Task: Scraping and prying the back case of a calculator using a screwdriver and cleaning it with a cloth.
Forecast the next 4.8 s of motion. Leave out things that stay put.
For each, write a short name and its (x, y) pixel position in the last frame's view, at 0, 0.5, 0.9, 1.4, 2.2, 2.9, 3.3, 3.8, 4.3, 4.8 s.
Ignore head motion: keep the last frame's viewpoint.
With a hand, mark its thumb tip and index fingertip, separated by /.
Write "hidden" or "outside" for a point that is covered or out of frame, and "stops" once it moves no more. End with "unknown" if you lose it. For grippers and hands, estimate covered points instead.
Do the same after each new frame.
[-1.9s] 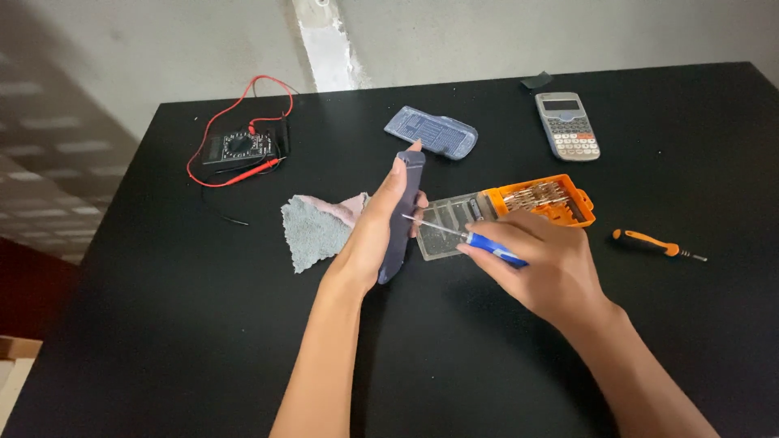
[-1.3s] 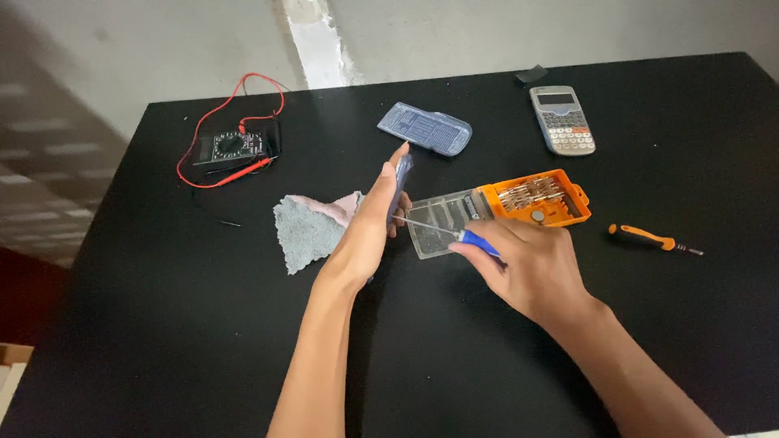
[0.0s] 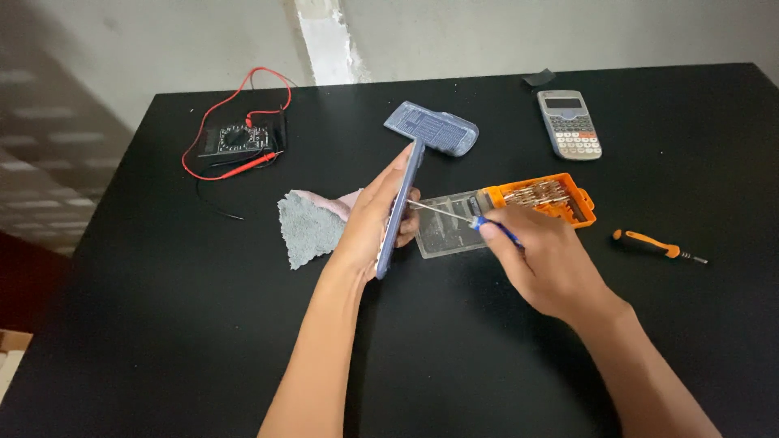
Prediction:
blue-backed calculator: (399, 208) (397, 209) (403, 212) (401, 213) (398, 210) (398, 211) (395, 209) (362, 197) (364, 195) (379, 183)
blue-handled screwdriver: (476, 223) (475, 225) (482, 225) (479, 228) (477, 224) (478, 220) (479, 220) (492, 222) (492, 217) (478, 224)
left hand: (406, 164)/(417, 145) (402, 161)/(420, 166) (409, 166)/(427, 175) (409, 167)/(423, 177) (404, 163)/(421, 175) (406, 163)/(420, 182) (401, 160)/(417, 176) (360, 148)/(387, 154) (355, 153)/(376, 155) (383, 170)/(398, 140)
right hand: (482, 226)/(480, 230) (477, 237)/(484, 224) (477, 237)/(489, 225) (478, 235)/(488, 218) (477, 236)/(482, 210) (475, 229)/(480, 206) (484, 228)/(489, 208) (493, 226)/(502, 206) (500, 228)/(502, 205) (475, 233)/(472, 212)

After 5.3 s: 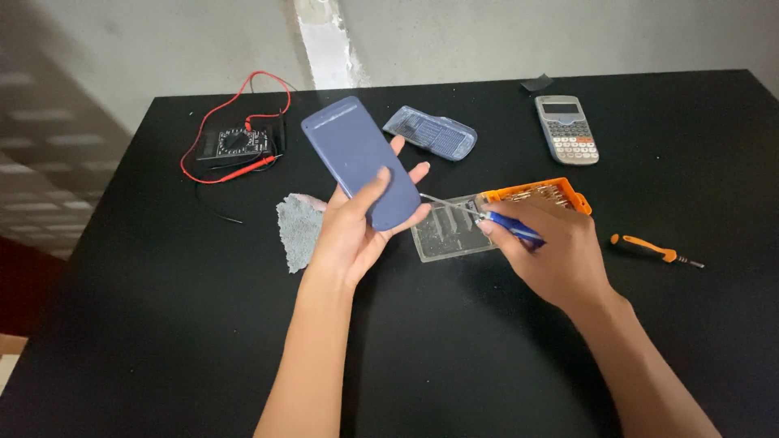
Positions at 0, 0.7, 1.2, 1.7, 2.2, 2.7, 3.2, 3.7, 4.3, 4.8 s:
blue-backed calculator: (362, 164) (350, 149) (363, 146) (410, 158) (403, 153) (406, 156) (403, 154) (407, 155) stops
blue-handled screwdriver: (487, 215) (482, 220) (478, 224) (470, 238) (472, 241) (473, 237) (469, 237) (474, 236) (477, 234) (479, 231)
left hand: (386, 172)/(382, 142) (394, 170)/(396, 146) (406, 179)/(408, 156) (421, 183)/(431, 182) (415, 182)/(426, 183) (416, 180)/(426, 181) (415, 180)/(425, 180) (417, 181)/(428, 183) (419, 181)/(428, 178) (420, 182)/(426, 175)
right hand: (486, 226)/(488, 206) (478, 231)/(478, 208) (478, 234)/(476, 213) (467, 248)/(467, 236) (471, 242)/(479, 237) (469, 243)/(483, 235) (468, 247)/(479, 229) (479, 243)/(487, 227) stops

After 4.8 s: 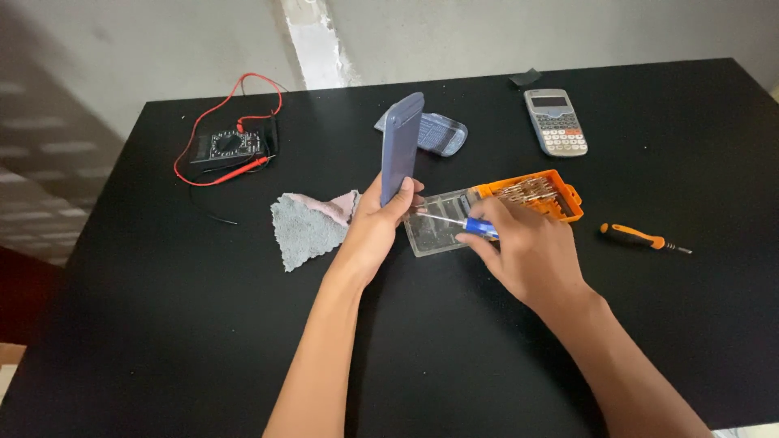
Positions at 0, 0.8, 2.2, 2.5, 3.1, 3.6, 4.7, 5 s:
blue-backed calculator: (399, 152) (396, 148) (336, 149) (355, 152) (364, 150) (395, 154) (389, 156) (388, 155)
blue-handled screwdriver: (469, 224) (468, 217) (476, 218) (454, 231) (456, 231) (455, 238) (453, 239) (453, 230)
left hand: (408, 178)/(415, 170) (403, 175)/(419, 180) (355, 154)/(374, 154) (375, 157)/(393, 157) (385, 168)/(398, 168) (406, 174)/(390, 158) (407, 179)/(387, 148) (405, 178)/(387, 144)
right hand: (468, 236)/(478, 214) (467, 227)/(475, 209) (481, 227)/(480, 207) (453, 240)/(449, 222) (454, 239)/(453, 222) (453, 246)/(456, 230) (447, 246)/(460, 232) (445, 240)/(458, 218)

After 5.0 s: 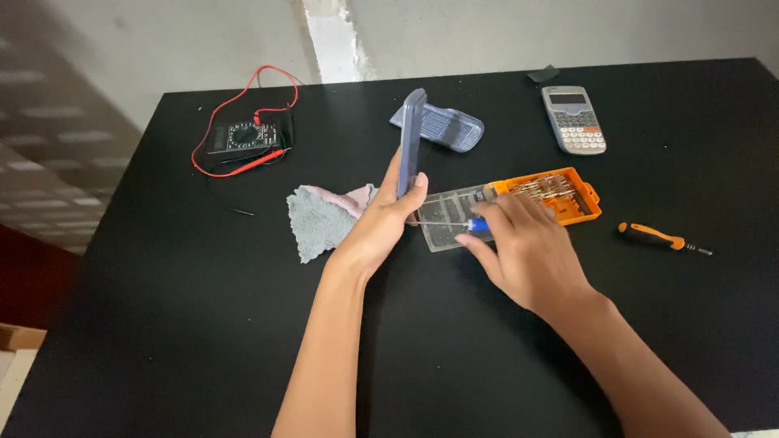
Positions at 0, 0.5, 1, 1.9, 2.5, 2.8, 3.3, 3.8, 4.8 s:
blue-handled screwdriver: (472, 225) (473, 221) (476, 216) (476, 221) (480, 217) (476, 214) (475, 216) (482, 215) (489, 211)
right hand: (463, 235)/(477, 214) (467, 230)/(475, 209) (474, 217)/(483, 206) (471, 225)/(484, 215) (486, 213)/(489, 198) (477, 218)/(480, 205) (476, 221)/(479, 206) (484, 223)/(485, 206) (501, 215)/(495, 198)

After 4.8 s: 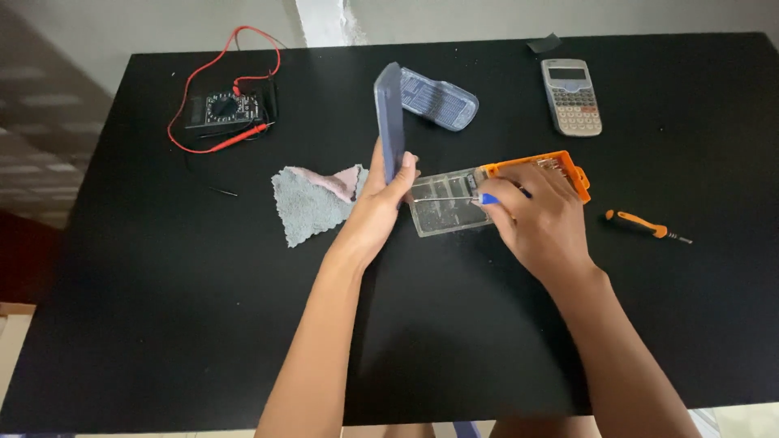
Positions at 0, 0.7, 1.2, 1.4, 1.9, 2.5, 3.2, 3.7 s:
blue-backed calculator: (391, 128) (343, 124) (369, 142) (373, 143) (313, 140) (289, 125) (477, 166) (449, 166)
blue-handled screwdriver: (478, 198) (494, 198) (514, 172) (524, 177) (502, 210) (521, 191) (555, 183) (510, 223)
gray and pink cloth: (314, 202) (314, 202) (314, 202) (314, 202) (329, 210) (252, 218) stops
orange bit case with clear lid: (491, 180) (491, 180) (491, 180) (491, 180) (495, 194) (511, 180) (538, 169) (538, 169)
left hand: (409, 155)/(388, 126) (364, 141)/(352, 119) (314, 130)/(409, 138) (319, 132)/(412, 124) (282, 128)/(348, 154) (260, 125)/(306, 117) (496, 205)/(453, 137) (408, 153)/(471, 137)
right hand: (489, 203)/(484, 186) (505, 205)/(501, 187) (505, 181)/(508, 176) (498, 195)/(513, 185) (493, 225)/(494, 206) (503, 195)/(511, 180) (509, 195)/(494, 179) (467, 237)/(477, 187)

